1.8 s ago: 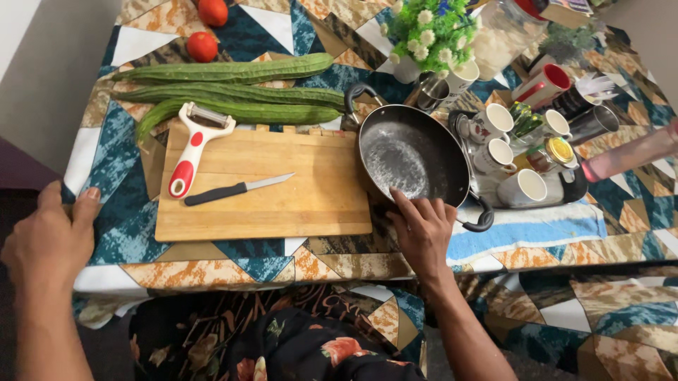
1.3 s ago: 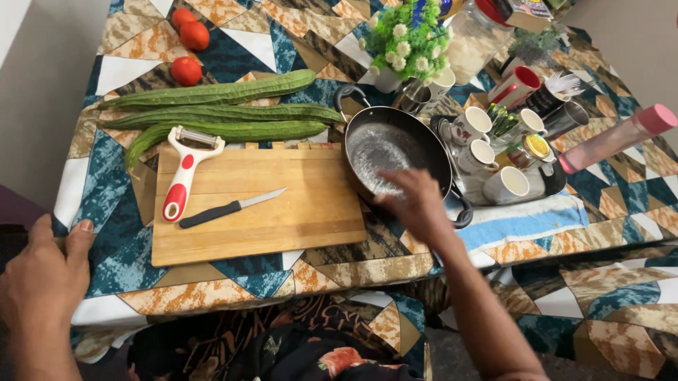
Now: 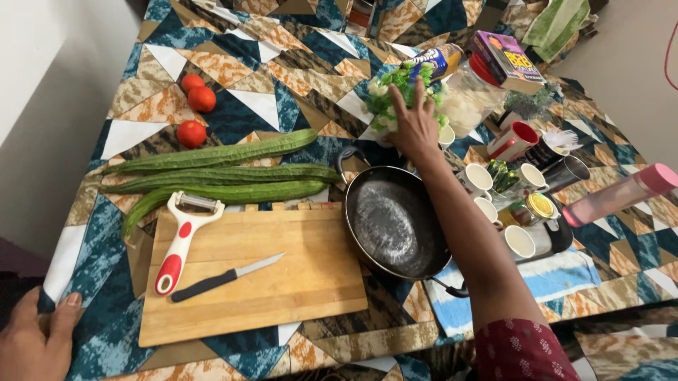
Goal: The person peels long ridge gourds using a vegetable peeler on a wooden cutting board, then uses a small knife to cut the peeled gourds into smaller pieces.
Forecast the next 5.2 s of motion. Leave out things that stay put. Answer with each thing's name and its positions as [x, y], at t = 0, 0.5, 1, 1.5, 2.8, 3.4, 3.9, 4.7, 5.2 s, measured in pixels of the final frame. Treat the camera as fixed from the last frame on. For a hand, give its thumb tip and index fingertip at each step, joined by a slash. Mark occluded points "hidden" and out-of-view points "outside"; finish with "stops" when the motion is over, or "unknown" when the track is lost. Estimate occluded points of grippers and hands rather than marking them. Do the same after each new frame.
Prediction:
black two-handled pan: [396, 222] [396, 222] [396, 222] [396, 222] [391, 202] [331, 145] [316, 97] [335, 111] [335, 111]
long slender ridge gourd: [225, 176] [225, 176] [225, 176] [225, 176] [225, 176] [225, 176] [225, 176] [225, 176] [209, 169]
left hand: [73, 302]/[40, 299] [74, 301]/[47, 301] [68, 313]/[33, 309] [66, 305]/[26, 306] [60, 310]/[24, 312] [51, 311]/[10, 302] [52, 311]/[13, 304] [43, 315]/[6, 305] [55, 312]/[31, 318]
right hand: [388, 144]/[391, 88] [393, 123]/[383, 101] [399, 114]/[390, 93] [389, 131]/[391, 88] [376, 256]/[382, 246] [342, 210]/[354, 200] [318, 139]/[320, 126] [306, 156]/[307, 140] [284, 182]/[288, 167]

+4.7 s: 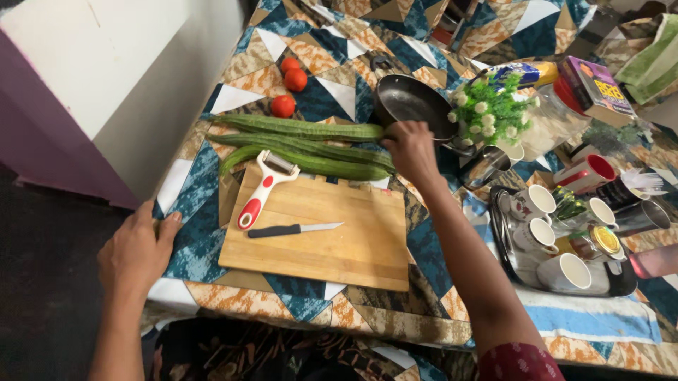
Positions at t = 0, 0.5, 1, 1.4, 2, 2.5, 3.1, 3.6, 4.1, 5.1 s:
small black-handled knife: [295, 229] [295, 229] [284, 231] [351, 234] [436, 241] stops
white and red peeler: [266, 185] [266, 185] [266, 185] [266, 185] [271, 184] [269, 173] [389, 198] [383, 202] [371, 214] [347, 205]
curved ridge gourd: [304, 163] [304, 163] [304, 163] [304, 163] [304, 163] [304, 163] [304, 163] [296, 141] [278, 194] [291, 202]
long slender ridge gourd: [304, 146] [304, 139] [318, 148] stops
left hand: [175, 215]/[151, 203] [183, 215]/[163, 217] [182, 211]/[157, 202] [172, 207]/[148, 193] [269, 216]/[253, 212] [273, 202]/[254, 199] [321, 185]/[314, 168] [305, 153]/[311, 143] [287, 209]/[289, 185] [286, 184]/[282, 168]
right hand: [385, 144]/[389, 130] [363, 161]/[368, 150] [294, 238]/[288, 215] [345, 239]/[334, 231] [365, 254]/[361, 242] [322, 231]/[316, 224] [386, 210]/[379, 194] [377, 211]/[369, 204] [377, 233]/[376, 213] [357, 221]/[357, 205]

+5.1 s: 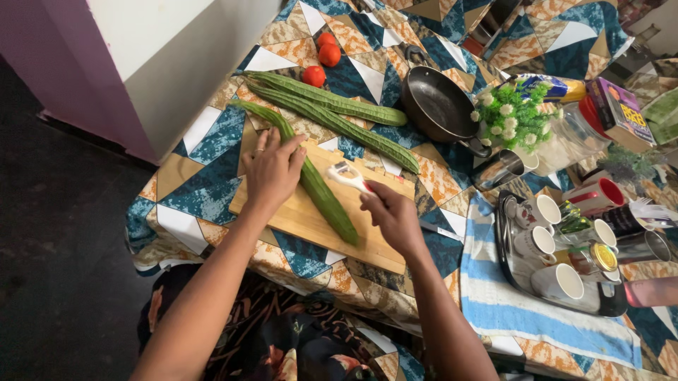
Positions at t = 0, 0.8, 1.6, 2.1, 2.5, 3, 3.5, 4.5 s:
white and red peeler: [357, 182] [350, 207] [390, 256] [380, 244] [387, 250] [401, 225] [368, 180] [348, 177]
curved ridge gourd: [305, 169] [306, 167] [310, 170] [311, 168] [311, 165] [300, 147] [298, 141] [293, 136]
left hand: [304, 150]/[301, 135] [305, 150]/[302, 139] [301, 149]/[300, 139] [316, 183]/[325, 167] [315, 183]/[321, 170] [309, 169]/[313, 150] [287, 152]/[300, 113] [265, 147]/[295, 120]
right hand: [366, 195]/[368, 182] [356, 222]/[361, 198] [395, 276]/[398, 248] [384, 262]/[390, 235] [393, 270]/[399, 242] [404, 244]/[413, 220] [375, 197]/[381, 173] [352, 192]/[356, 165]

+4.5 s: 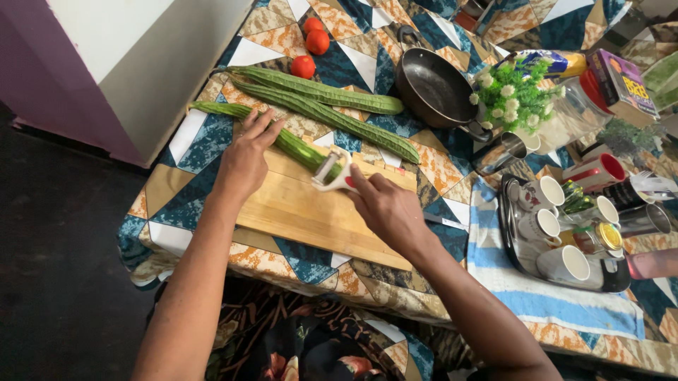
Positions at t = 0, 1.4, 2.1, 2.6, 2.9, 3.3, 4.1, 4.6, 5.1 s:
white and red peeler: [343, 178] [369, 179] [347, 175] [354, 185] [376, 203] [383, 202] [410, 236] [368, 187] [331, 161]
curved ridge gourd: [282, 139] [285, 140] [285, 141] [289, 144] [290, 144] [288, 142] [294, 145] [287, 145] [279, 149]
left hand: [252, 151]/[283, 120] [253, 148]/[282, 121] [256, 149]/[286, 125] [305, 142]/[280, 119] [304, 142]/[280, 118] [303, 144]/[281, 120] [305, 143]/[283, 122] [276, 146]/[292, 133] [288, 154]/[294, 150]
right hand: [349, 195]/[351, 166] [375, 197]/[379, 173] [354, 194]/[357, 165] [363, 203]/[366, 175] [384, 223]/[388, 196] [389, 222]/[396, 194] [413, 254]/[420, 227] [374, 209]/[380, 179] [340, 179]/[342, 149]

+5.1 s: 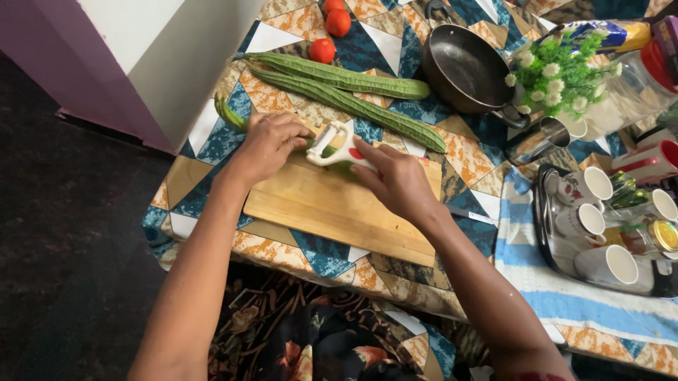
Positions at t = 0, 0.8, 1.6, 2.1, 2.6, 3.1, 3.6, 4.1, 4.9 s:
white and red peeler: [345, 151] [361, 163] [415, 200] [419, 201] [424, 203] [395, 184] [431, 201] [318, 156] [371, 184]
left hand: [303, 143]/[310, 139] [296, 144]/[309, 139] [291, 142]/[307, 138] [295, 141]/[306, 136] [293, 141]/[306, 136] [292, 140]/[305, 136] [301, 131]/[300, 128] [288, 135]/[297, 130] [293, 135]/[300, 130]
right hand: [355, 170]/[357, 138] [369, 184]/[371, 152] [422, 220]/[426, 191] [424, 223]/[433, 193] [429, 224]/[436, 197] [402, 205]/[408, 176] [433, 222]/[442, 195] [329, 175]/[327, 142] [384, 204]/[384, 173]

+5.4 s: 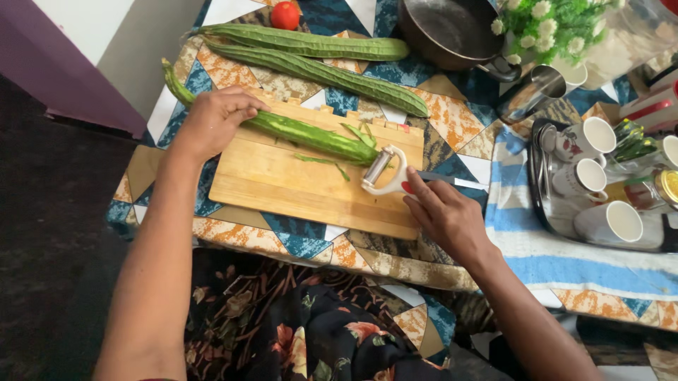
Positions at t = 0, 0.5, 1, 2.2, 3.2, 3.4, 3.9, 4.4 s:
white and red peeler: [397, 181] [414, 181] [301, 137] [364, 159] [374, 165] [325, 149] [267, 130] [310, 142]
curved ridge gourd: [264, 121] [268, 120] [265, 120] [277, 121] [273, 119] [273, 120] [283, 123] [273, 121]
left hand: [257, 112]/[267, 106] [256, 110]/[248, 105] [257, 105]/[250, 107] [260, 101]/[246, 106] [259, 96]/[253, 99] [254, 95]/[252, 91] [252, 94]/[248, 75] [257, 94]/[252, 79]
right hand: [407, 200]/[408, 168] [421, 205]/[430, 171] [314, 157]/[310, 121] [378, 179]/[374, 146] [383, 188]/[388, 153] [338, 169]/[336, 132] [287, 152]/[277, 115] [336, 161]/[318, 126]

